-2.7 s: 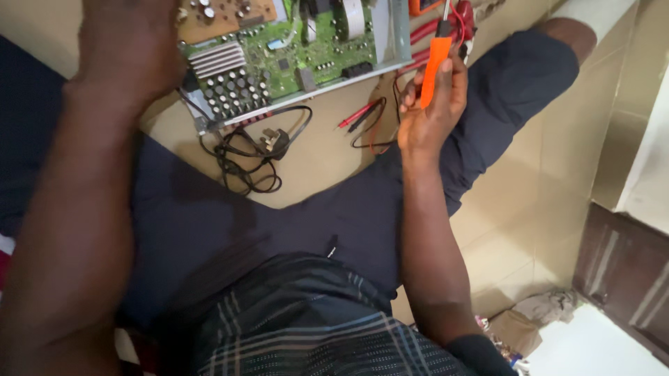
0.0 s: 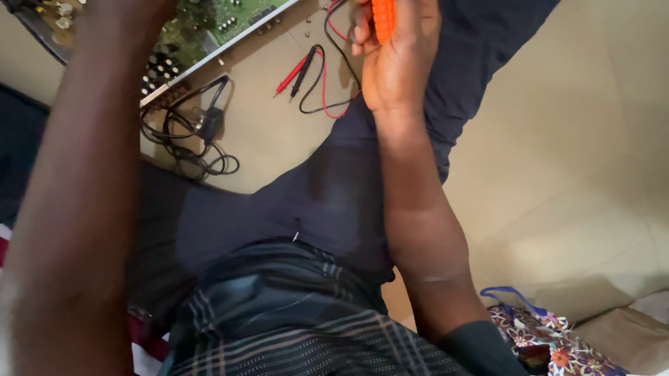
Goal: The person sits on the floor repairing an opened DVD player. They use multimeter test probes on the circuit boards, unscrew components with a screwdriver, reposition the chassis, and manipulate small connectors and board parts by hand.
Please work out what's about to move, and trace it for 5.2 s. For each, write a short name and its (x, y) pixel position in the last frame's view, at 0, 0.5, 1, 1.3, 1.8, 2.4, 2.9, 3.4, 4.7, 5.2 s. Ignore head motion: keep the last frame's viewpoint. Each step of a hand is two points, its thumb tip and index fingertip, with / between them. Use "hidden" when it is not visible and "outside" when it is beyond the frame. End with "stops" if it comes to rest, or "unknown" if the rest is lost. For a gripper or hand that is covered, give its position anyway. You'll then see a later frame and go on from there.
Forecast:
orange-handled screwdriver: (384, 15) outside outside outside outside outside (313, 104) (273, 130) (230, 131) (230, 131)
red multimeter test probe: (292, 75) (292, 75) (292, 75) (292, 75) (292, 75) (292, 75) (292, 75) (292, 75) (226, 60) outside
black multimeter test probe: (302, 73) (302, 73) (302, 73) (302, 73) (302, 73) (302, 73) (302, 73) (302, 73) (230, 83) (227, 42)
right hand: outside outside outside outside outside (266, 17)/outside (316, 108)/(317, 93) (272, 143)/(266, 116) (224, 88)/(224, 77) (220, 57)/(217, 29)

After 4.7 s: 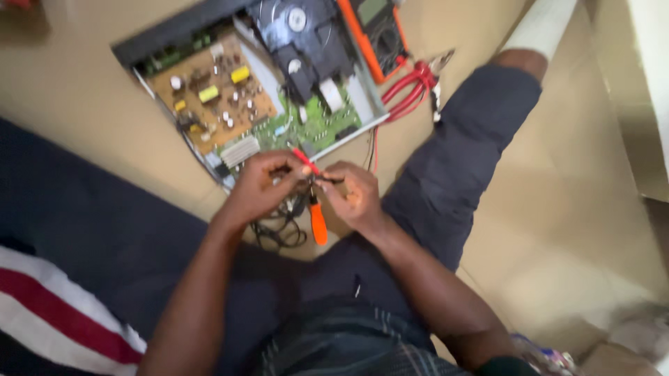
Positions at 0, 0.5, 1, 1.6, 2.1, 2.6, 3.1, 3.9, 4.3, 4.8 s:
red multimeter test probe: (306, 162) (260, 110) (269, 131) (258, 122) (284, 124) (300, 130) (305, 127) stops
black multimeter test probe: (330, 180) (336, 154) (337, 119) (344, 113) (342, 113) (337, 117) stops
left hand: (306, 171)/(305, 173) (265, 118)/(267, 120) (277, 129)/(272, 122) (267, 120)/(263, 113) (282, 128)/(288, 116) (298, 136)/(300, 129) (306, 136)/(309, 125) stops
right hand: (322, 183)/(326, 175) (328, 163)/(329, 146) (331, 124)/(324, 112) (340, 113)/(338, 106) (341, 111)/(335, 106) (336, 115)/(331, 113) stops

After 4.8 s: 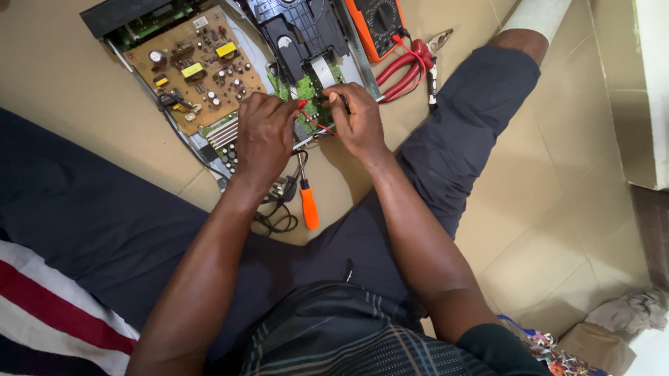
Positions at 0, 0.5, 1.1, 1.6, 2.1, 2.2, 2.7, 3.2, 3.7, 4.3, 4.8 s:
red multimeter test probe: (298, 106) (298, 106) (304, 109) (306, 109) (306, 109) (305, 109) (284, 112) (288, 115) (284, 152) (314, 140) (307, 154)
black multimeter test probe: (327, 97) (362, 80) hidden hidden hidden hidden (354, 121) (350, 114) (355, 114) (347, 128) (321, 143)
left hand: (297, 113)/(299, 101) (294, 115)/(298, 101) (300, 115)/(302, 108) (300, 116)/(301, 108) (301, 118)/(303, 108) (300, 117)/(302, 107) (285, 117)/(286, 106) (285, 129)/(276, 126) (287, 151)/(286, 136) (319, 141)/(315, 123) (302, 143)/(295, 149)
right hand: (331, 96)/(327, 93) (379, 72)/(363, 75) (378, 8)/(390, 9) (378, 4)/(388, 3) (378, 20)/(397, 23) (381, 40)/(397, 36) (362, 126)/(349, 118) (361, 107)/(352, 102) (370, 119)/(364, 108) (342, 130)/(334, 125) (321, 147)/(309, 136)

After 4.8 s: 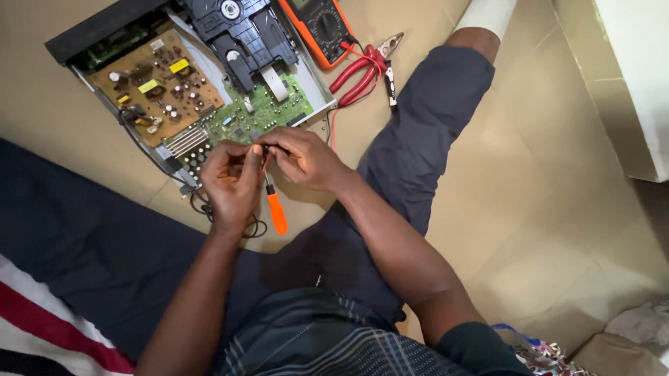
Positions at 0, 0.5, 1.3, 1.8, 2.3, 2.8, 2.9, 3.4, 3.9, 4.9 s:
black multimeter test probe: (272, 148) (284, 146) (286, 149) (287, 147) (288, 147) (286, 147) (287, 148) (305, 127) (285, 146) (292, 154)
left hand: (256, 149)/(250, 156) (265, 149)/(266, 146) (263, 147)/(262, 144) (264, 144)/(263, 142) (263, 145)/(263, 143) (263, 146)/(263, 146) (263, 147)/(263, 146) (260, 144)/(261, 142) (258, 146)/(256, 147) (267, 150)/(265, 150)
right hand: (272, 152)/(259, 143) (276, 148)/(273, 142) (276, 151)/(272, 143) (279, 152)/(275, 141) (279, 151)/(275, 140) (277, 152)/(274, 143) (278, 154)/(274, 143) (297, 128)/(293, 120) (275, 152)/(271, 142) (321, 29)/(332, 30)

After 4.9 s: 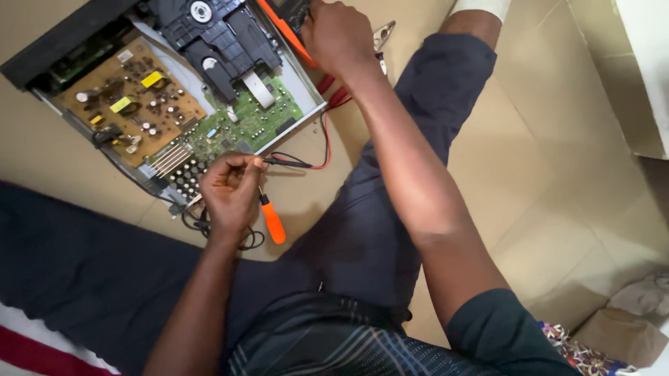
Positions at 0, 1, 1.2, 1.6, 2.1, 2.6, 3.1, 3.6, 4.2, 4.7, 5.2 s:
black multimeter test probe: (283, 162) (270, 165) (270, 163) (264, 166) (263, 165) (277, 156) (273, 162) stops
left hand: (256, 160)/(255, 160) (245, 162)/(247, 158) (249, 160)/(248, 158) (243, 159)/(245, 160) (242, 158)/(244, 159) (242, 157)/(240, 143) (252, 164)/(252, 158) (254, 166)/(254, 164) (252, 165)/(253, 161) (249, 161)/(246, 158) (258, 168)/(256, 163)
right hand: (305, 22)/(317, 21) (272, 174)/(255, 156) (272, 174)/(259, 157) (263, 170)/(253, 159) (264, 169)/(255, 157) (269, 159)/(264, 149) (263, 167)/(258, 159) (266, 175)/(255, 163) (271, 176)/(264, 167) (267, 168)/(256, 158) (262, 169)/(257, 162)

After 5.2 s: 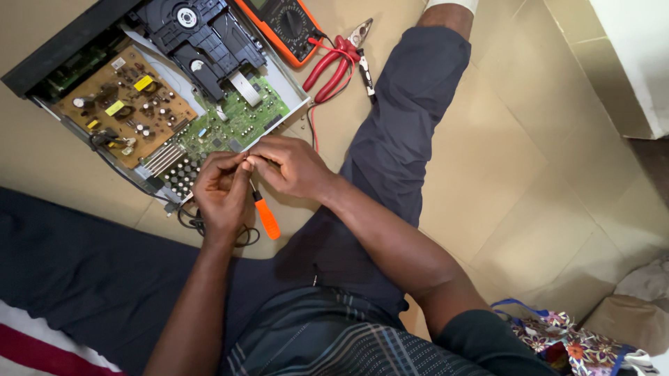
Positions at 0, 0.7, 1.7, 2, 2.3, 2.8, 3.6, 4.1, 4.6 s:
red multimeter test probe: hidden hidden hidden (231, 168) (214, 171) (229, 177) stops
black multimeter test probe: (262, 159) (268, 159) (270, 151) (253, 154) (246, 163) (267, 177) (263, 174) (264, 173) (270, 169)
left hand: (248, 164)/(246, 159) (251, 165)/(250, 159) (254, 164)/(240, 144) (246, 159)/(240, 150) (229, 163)/(228, 165) (245, 170)/(244, 169) (245, 165)/(244, 165) stops
right hand: (251, 164)/(246, 157) (256, 164)/(249, 156) (256, 155)/(255, 154) (254, 154)/(250, 153) (251, 155)/(247, 140) (286, 30)/(301, 29) (288, 26)/(300, 24) (286, 29)/(296, 19) (270, 125)/(271, 117)

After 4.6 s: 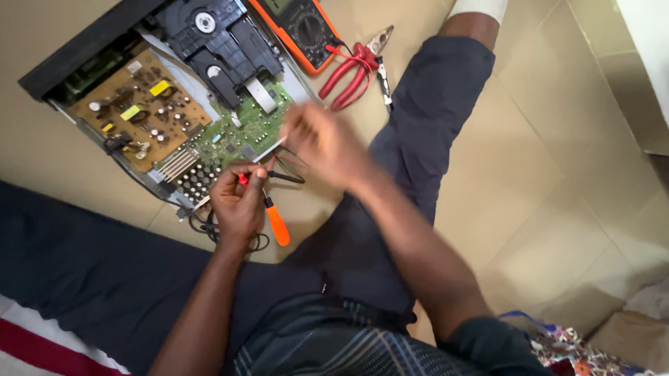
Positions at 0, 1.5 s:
black multimeter test probe: (283, 176) (275, 165)
right hand: (285, 135)/(287, 126) (261, 169)/(259, 162)

